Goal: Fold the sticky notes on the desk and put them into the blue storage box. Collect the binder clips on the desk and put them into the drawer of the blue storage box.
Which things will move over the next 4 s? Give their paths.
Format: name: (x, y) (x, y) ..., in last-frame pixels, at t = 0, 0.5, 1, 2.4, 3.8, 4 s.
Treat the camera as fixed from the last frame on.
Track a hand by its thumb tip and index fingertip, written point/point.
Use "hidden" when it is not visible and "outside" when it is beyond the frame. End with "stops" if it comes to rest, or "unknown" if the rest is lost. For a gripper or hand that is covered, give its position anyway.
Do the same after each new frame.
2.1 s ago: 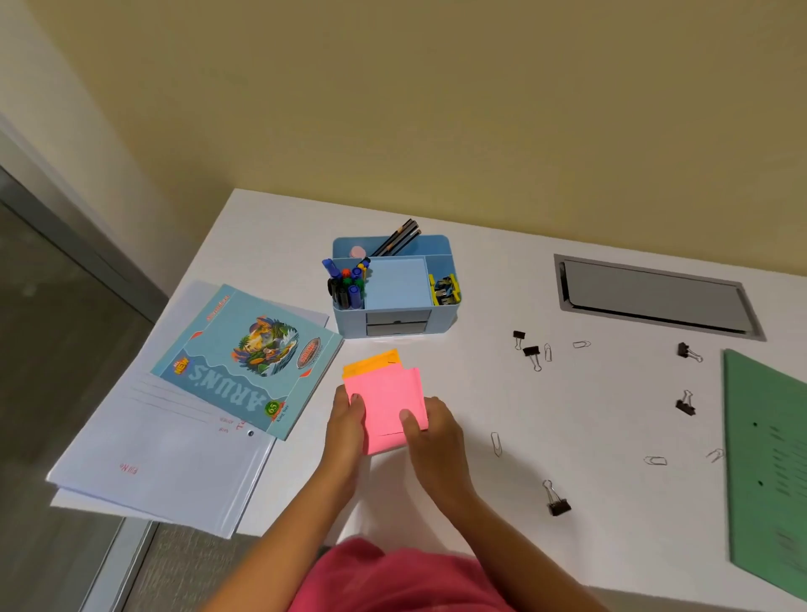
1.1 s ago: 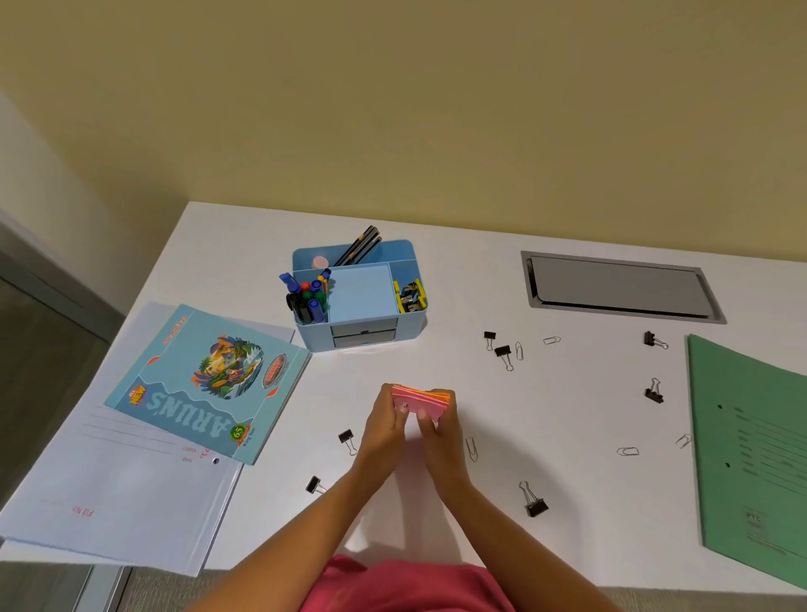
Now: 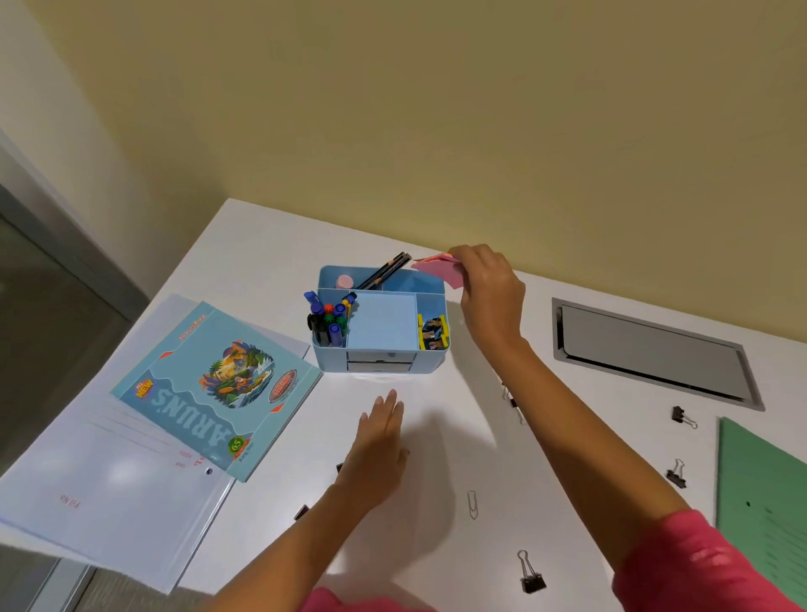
pink and orange sticky notes: (440, 268) (405, 272) (409, 280) (409, 281) (418, 288) (418, 288)
left hand: (400, 438)/(401, 395) (403, 439)/(393, 387) (403, 440)/(395, 389) (403, 440)/(395, 391) (416, 488)/(423, 449) (445, 532)/(458, 491)
right hand: (467, 271)/(454, 255) (417, 265)/(409, 254) (429, 270)/(420, 269) (436, 284)/(423, 279) (533, 572)/(553, 562) (532, 584)/(544, 566)

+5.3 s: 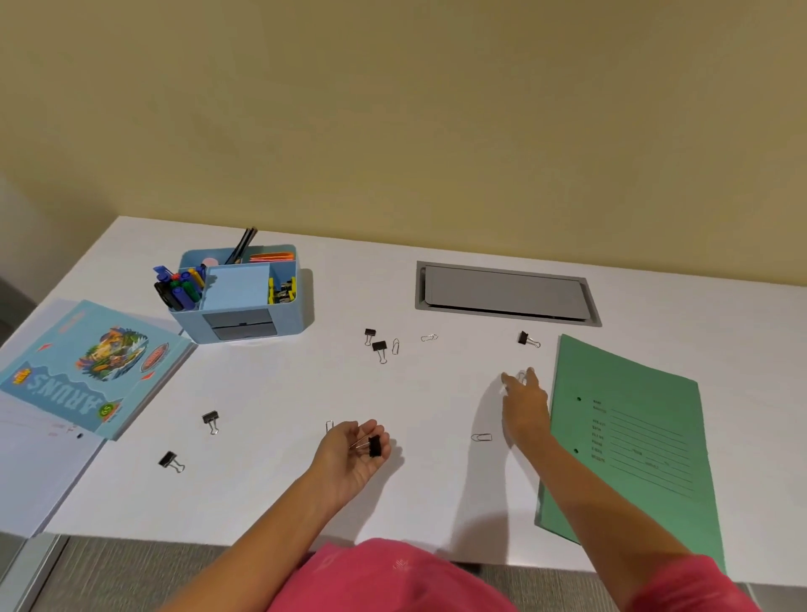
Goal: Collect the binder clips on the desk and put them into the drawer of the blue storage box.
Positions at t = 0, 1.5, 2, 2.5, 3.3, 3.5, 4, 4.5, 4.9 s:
black binder clip: (373, 445) (271, 442) (153, 477) (138, 483) hidden hidden hidden hidden hidden
black binder clip: (211, 419) (211, 419) (211, 419) (232, 428) (160, 449) (136, 456) hidden hidden hidden
black binder clip: (170, 461) (170, 461) (170, 461) (170, 461) hidden hidden hidden hidden (161, 426)
bunch of black binder clips: hidden hidden hidden hidden hidden (129, 456) (96, 459) (114, 454) (160, 444)
left hand: (363, 430)/(378, 426) (257, 415)/(257, 426) (136, 451)/(139, 453) (111, 452)/(105, 469) unknown
right hand: (514, 394)/(506, 375) (285, 419)/(268, 416) (235, 424)/(203, 410) (235, 418)/(231, 416) (140, 453)/(122, 459) (124, 433)/(115, 433) (155, 459)/(137, 445) (240, 451)/(213, 442) (170, 411)/(158, 413)

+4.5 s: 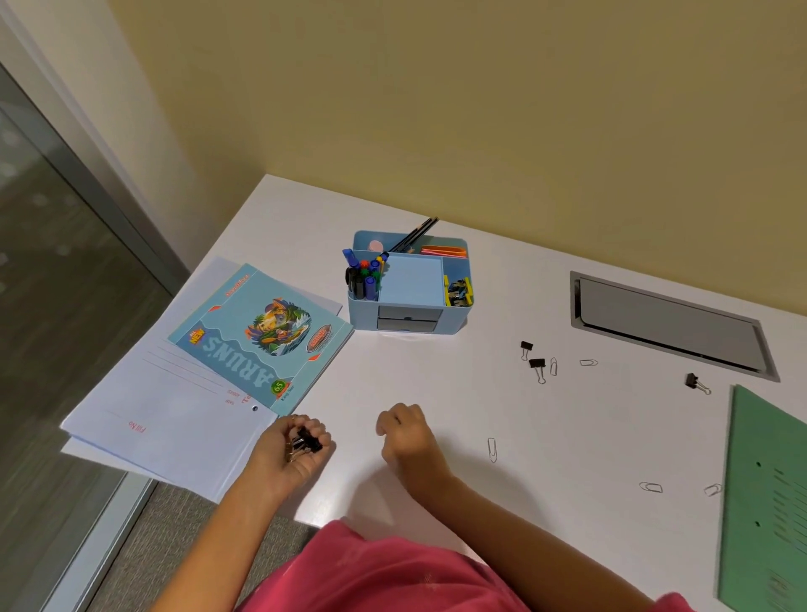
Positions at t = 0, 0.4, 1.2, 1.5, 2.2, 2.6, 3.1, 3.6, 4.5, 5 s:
black binder clip: (694, 381) (694, 381) (694, 381) (694, 381) (699, 383) (613, 408) hidden hidden hidden hidden
black binder clip: (537, 366) (537, 366) (537, 366) (537, 366) (537, 366) (537, 366) (537, 366) (539, 367) (486, 410) hidden
bunch of black binder clips: (305, 442) (349, 440) (441, 442) (497, 430) (563, 418) (579, 417) (549, 422) (521, 424) (488, 411) (481, 408)
left hand: (313, 421)/(303, 422) (354, 412)/(369, 412) (450, 416)/(455, 425) (501, 404)/(523, 415) (565, 399)/(592, 406) (590, 399)/(610, 408) (551, 401)/(569, 405) (520, 401)/(537, 402) (509, 405)/(517, 399) (487, 386)/(496, 390)
right hand: (410, 456)/(388, 443) (377, 416)/(367, 417) (561, 404)/(540, 393) (676, 400)/(670, 360) (701, 390)/(699, 377) (616, 419)/(614, 391) (586, 381)/(576, 358) (549, 367)/(544, 359) (504, 429)/(493, 400) (533, 346)/(525, 317)

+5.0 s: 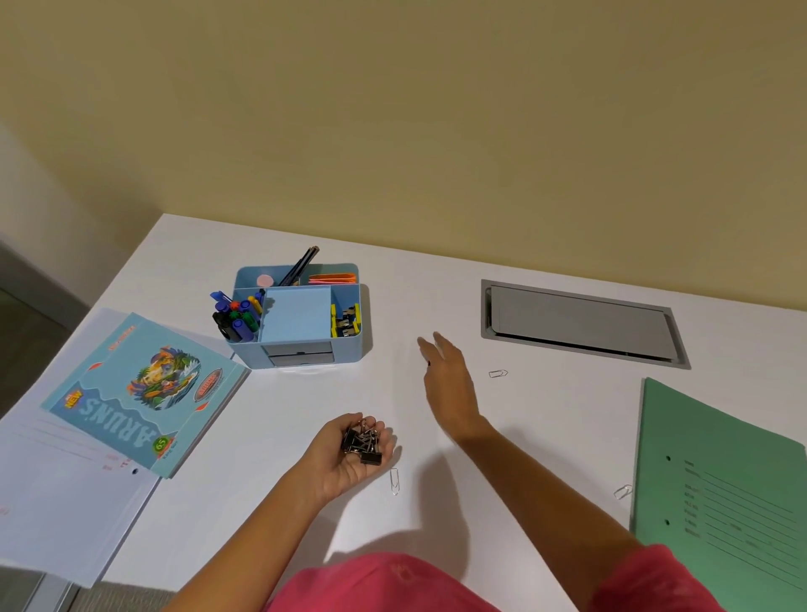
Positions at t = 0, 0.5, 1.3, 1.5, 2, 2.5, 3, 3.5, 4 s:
bunch of black binder clips: (362, 444) (334, 437) (299, 407) (292, 412) (308, 419) (332, 425) (344, 427) (303, 388) (264, 352)
translucent plastic drawer: (298, 348) (298, 348) (298, 348) (298, 348) (298, 348) (297, 350) (296, 355) (296, 371) (284, 377)
left hand: (372, 419)/(375, 424) (350, 418)/(352, 420) (326, 388)/(342, 397) (323, 397)/(338, 394) (270, 363)/(287, 357) (293, 359)/(300, 354) (296, 346)/(307, 358) (294, 369)/(309, 384) (299, 381)/(314, 387)
right hand: (432, 366)/(423, 337) (440, 381)/(434, 371) (332, 401)/(316, 400) (323, 402)/(304, 393) (326, 406)/(329, 398) (349, 418)/(347, 411) (356, 411)/(355, 413) (322, 311)/(310, 345) (276, 375)/(274, 365)

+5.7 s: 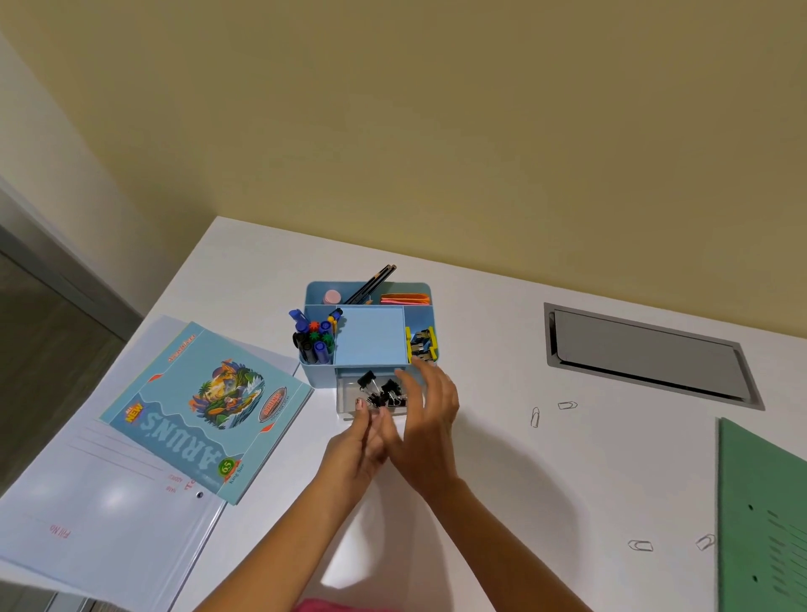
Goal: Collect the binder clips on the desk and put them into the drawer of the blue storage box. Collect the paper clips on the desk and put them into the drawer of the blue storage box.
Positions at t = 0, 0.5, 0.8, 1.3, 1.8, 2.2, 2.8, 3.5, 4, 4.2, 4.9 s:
translucent plastic drawer: (371, 394) (369, 382) (366, 375) (365, 374) (369, 376) (364, 378) (367, 373) stops
silver paper clip: (468, 522) (468, 522) (468, 522) (468, 522) (468, 522) (468, 522) (468, 522) (468, 522) (468, 522) (468, 522) (486, 528)
left hand: (370, 409)/(385, 424) (314, 393)/(374, 397) (313, 386)/(371, 384) (336, 375)/(365, 378) (347, 370)/(360, 379) (346, 378)/(360, 386) (340, 384)/(364, 378) (358, 385)/(371, 384) (410, 491)/(419, 490) (446, 514)/(449, 512) (462, 504)/(461, 493)
right hand: (378, 403)/(405, 371) (398, 375)/(399, 362) (391, 374)/(395, 359) (392, 362)/(392, 357) (382, 379)/(383, 365) (381, 371)/(377, 372) (407, 369)/(404, 354) (430, 396)/(420, 373) (558, 531)/(556, 523) (582, 577)/(583, 566) (658, 569)/(662, 548)

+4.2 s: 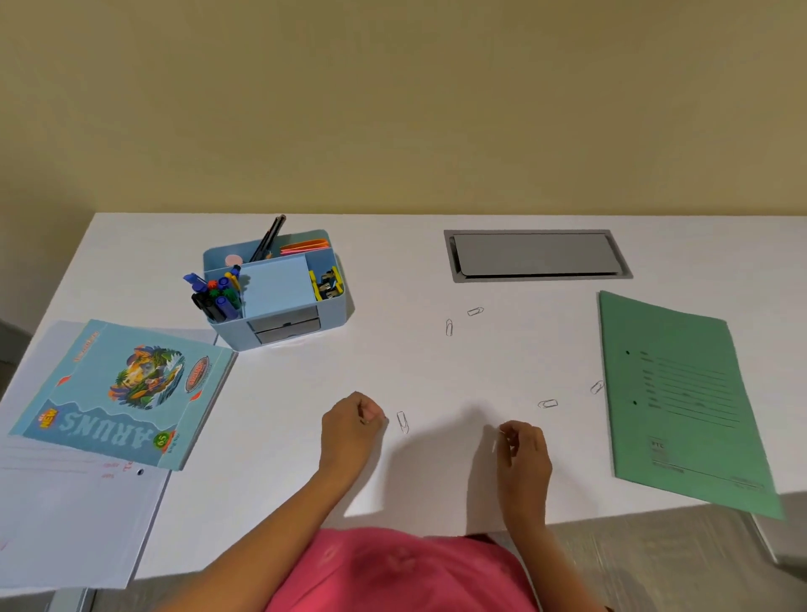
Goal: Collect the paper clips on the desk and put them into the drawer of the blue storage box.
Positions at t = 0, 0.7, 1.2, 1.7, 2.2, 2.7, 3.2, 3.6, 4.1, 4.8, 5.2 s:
silver paper clip: (402, 421) (419, 423) (431, 424) hidden hidden hidden hidden hidden hidden hidden hidden
silver paper clip: (549, 404) (549, 404) (546, 404) (519, 381) (467, 359) hidden hidden hidden hidden hidden hidden
silver paper clip: (475, 310) (475, 310) (475, 310) (475, 310) (475, 310) (475, 310) (473, 314) (459, 321) hidden hidden hidden
silver paper clip: (596, 387) (596, 387) (596, 387) (596, 387) (596, 387) (596, 387) (596, 387) (596, 387) (596, 387) (593, 380) (498, 348)
left hand: (377, 419)/(380, 417) (395, 412)/(395, 405) (418, 417)/(422, 422) (453, 394)/(458, 395) (447, 363)/(463, 366) (450, 329)/(447, 343) (430, 318)/(448, 326) (449, 327)/(470, 327) (454, 354)/(457, 347) (472, 362)/(476, 357) (494, 352)/(502, 345)
right hand: (503, 438)/(502, 429) (561, 415)/(562, 399) (544, 402)/(559, 413) (525, 390)/(522, 390) (477, 357)/(470, 354) (479, 303)/(478, 298) (474, 311)/(487, 316) (463, 334)/(467, 337) (588, 374)/(583, 369) (595, 376)/(597, 379) (506, 348)/(504, 348)

